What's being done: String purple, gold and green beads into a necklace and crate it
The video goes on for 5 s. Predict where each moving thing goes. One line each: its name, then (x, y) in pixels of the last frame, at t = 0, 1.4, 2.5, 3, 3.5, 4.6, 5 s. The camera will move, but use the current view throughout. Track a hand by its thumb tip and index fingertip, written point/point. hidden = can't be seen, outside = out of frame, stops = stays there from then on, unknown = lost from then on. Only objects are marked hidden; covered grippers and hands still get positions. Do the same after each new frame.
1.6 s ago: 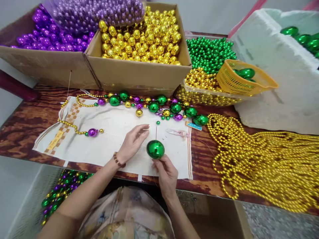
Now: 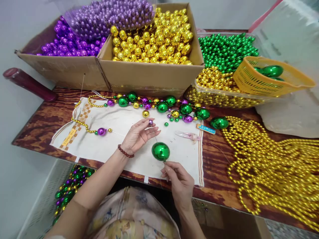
large green bead: (160, 151) (167, 168) (126, 128) (120, 129) (114, 130) stops
long threaded needle: (157, 141) (220, 148) hidden hidden hidden hidden (192, 155)
small light purple bead: (151, 123) hidden hidden hidden (123, 132) stops
left hand: (150, 121)/(153, 119) (182, 162)/(181, 166) (130, 131)/(130, 131) (123, 132)/(123, 131) (139, 93)/(140, 90) (162, 55)/(161, 53) (167, 52)/(169, 47)
right hand: (166, 165)/(164, 165) (209, 147)/(206, 150) unknown

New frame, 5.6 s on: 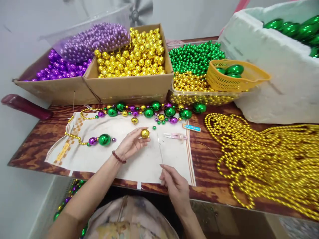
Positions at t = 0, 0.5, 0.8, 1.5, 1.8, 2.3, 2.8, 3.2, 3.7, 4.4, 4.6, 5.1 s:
long threaded needle: (161, 153) (157, 157) (153, 159) (148, 157) (148, 157) (148, 157) (151, 157) (162, 143) (173, 143) (171, 145) (172, 146) (167, 147)
medium gold bead: (145, 133) (143, 137) (143, 136) (139, 134) (138, 134) (139, 135) (150, 149) (162, 154) (171, 154) (169, 157) (170, 158) (167, 157)
left hand: (144, 130)/(148, 129) (145, 139)/(143, 133) (144, 139)/(143, 130) (137, 132)/(139, 128) (136, 131)/(139, 128) (137, 131)/(140, 129) (148, 151)/(148, 142) (161, 156)/(163, 150) (152, 130)/(155, 128) (155, 129)/(156, 129) (156, 130)/(157, 128) (154, 128)/(157, 126)
right hand: (165, 171)/(160, 168) (161, 178)/(157, 173) (159, 179)/(154, 174) (154, 177)/(149, 172) (154, 178)/(148, 172) (153, 177)/(148, 172) (151, 170)/(146, 167) (159, 164)/(157, 167) (167, 165)/(166, 163) (166, 166)/(166, 166) stops

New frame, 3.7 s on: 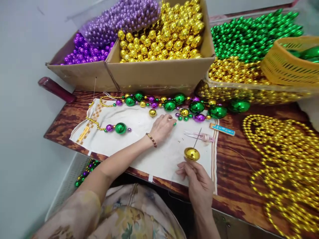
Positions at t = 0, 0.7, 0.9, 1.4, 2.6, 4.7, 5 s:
long threaded needle: (196, 143) (193, 145) (194, 146) (187, 146) (180, 146) hidden (173, 135)
medium gold bead: (192, 154) (189, 157) (190, 158) (187, 157) (182, 155) hidden (178, 151)
small green bead: (174, 123) (175, 124) (176, 124) (174, 121) (179, 122) hidden (176, 142)
left hand: (171, 124)/(175, 123) (175, 124)/(175, 124) (175, 125)/(177, 123) (173, 123)/(177, 121) (178, 120)/(182, 121) (94, 34)/(94, 43) (134, 75)/(137, 72)

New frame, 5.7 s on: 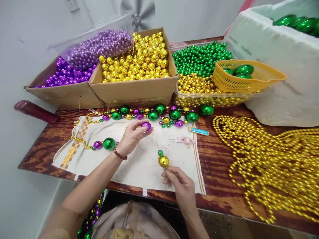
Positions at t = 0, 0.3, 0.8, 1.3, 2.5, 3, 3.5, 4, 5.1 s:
long threaded needle: (157, 145) (154, 147) (154, 146) (156, 148) (180, 150) (175, 150) (172, 152) (173, 147) (158, 153)
medium gold bead: (163, 161) (160, 162) (160, 161) (159, 160) (180, 169) (179, 170) (179, 171) (180, 169) (164, 164)
small green bead: (160, 153) (157, 154) (157, 153) (157, 153) hidden hidden hidden (178, 164) (159, 156)
medium purple bead: (146, 127) (147, 127) (147, 127) (151, 135) (180, 157) (176, 158) (175, 160) (176, 155) (154, 147)
left hand: (149, 126)/(147, 121) (148, 127)/(148, 120) (145, 126)/(146, 121) (150, 138)/(151, 129) (173, 127)/(177, 128) (170, 131)/(173, 133) (195, 81)/(200, 84) (200, 85)/(206, 83) (144, 132)/(146, 129)
right hand: (167, 171)/(164, 172) (164, 172)/(161, 173) (163, 171)/(161, 173) (161, 166)/(158, 170) (180, 171)/(177, 174) (180, 173)/(177, 176) (182, 173)/(177, 177) (182, 173)/(178, 176) (169, 173)/(167, 174)

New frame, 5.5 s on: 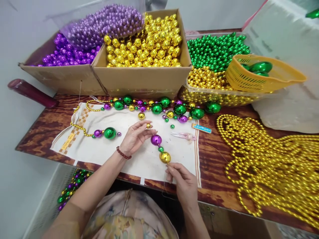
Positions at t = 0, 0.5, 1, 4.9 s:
long threaded needle: (159, 146) (158, 146) (157, 138) hidden
medium gold bead: (165, 157) (163, 157) (159, 147) (124, 136)
small green bead: (161, 149) (160, 149) (157, 139) (130, 133)
medium purple bead: (156, 140) (155, 140) (155, 130) (135, 131)
small gold bead: (149, 125) (148, 126) (154, 122) (144, 136)
left hand: (148, 125)/(150, 122) (149, 125)/(149, 120) (154, 120)/(158, 119) outside
right hand: (170, 166)/(167, 167) (167, 165)/(165, 166) (158, 155)/(157, 158) (213, 178)/(199, 172)

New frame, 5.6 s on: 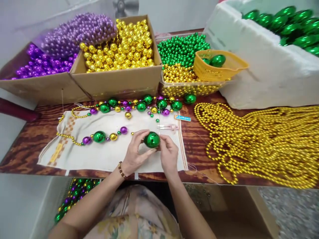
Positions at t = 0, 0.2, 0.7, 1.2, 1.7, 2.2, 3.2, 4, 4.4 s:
long threaded needle: hidden (160, 127) (161, 143) (147, 148) (147, 146) (150, 147) (156, 131) (158, 133) (162, 131)
large green bead: (152, 139) (153, 141) (143, 130) (136, 121) (139, 123) (147, 133) (156, 142) (161, 145) (163, 142)
medium gold bead: (128, 115) (128, 115) (128, 115) (128, 115) (128, 115) (128, 115) (128, 115) (129, 114) (143, 117)
left hand: (155, 150)/(152, 133) (154, 148)/(151, 134) (144, 133)/(142, 122) (134, 120)/(133, 113) (137, 121)/(137, 115) (143, 135)/(142, 122) (157, 145)/(155, 134) (132, 115)/(129, 114) (142, 120)/(145, 116)
right hand: (159, 137)/(156, 138) (158, 141)/(156, 139) (160, 163)/(157, 159) (153, 165)/(148, 162) (152, 163)/(147, 161) (151, 158)/(146, 155) (155, 153)/(153, 156) (162, 154)/(160, 157) (164, 153)/(162, 155)

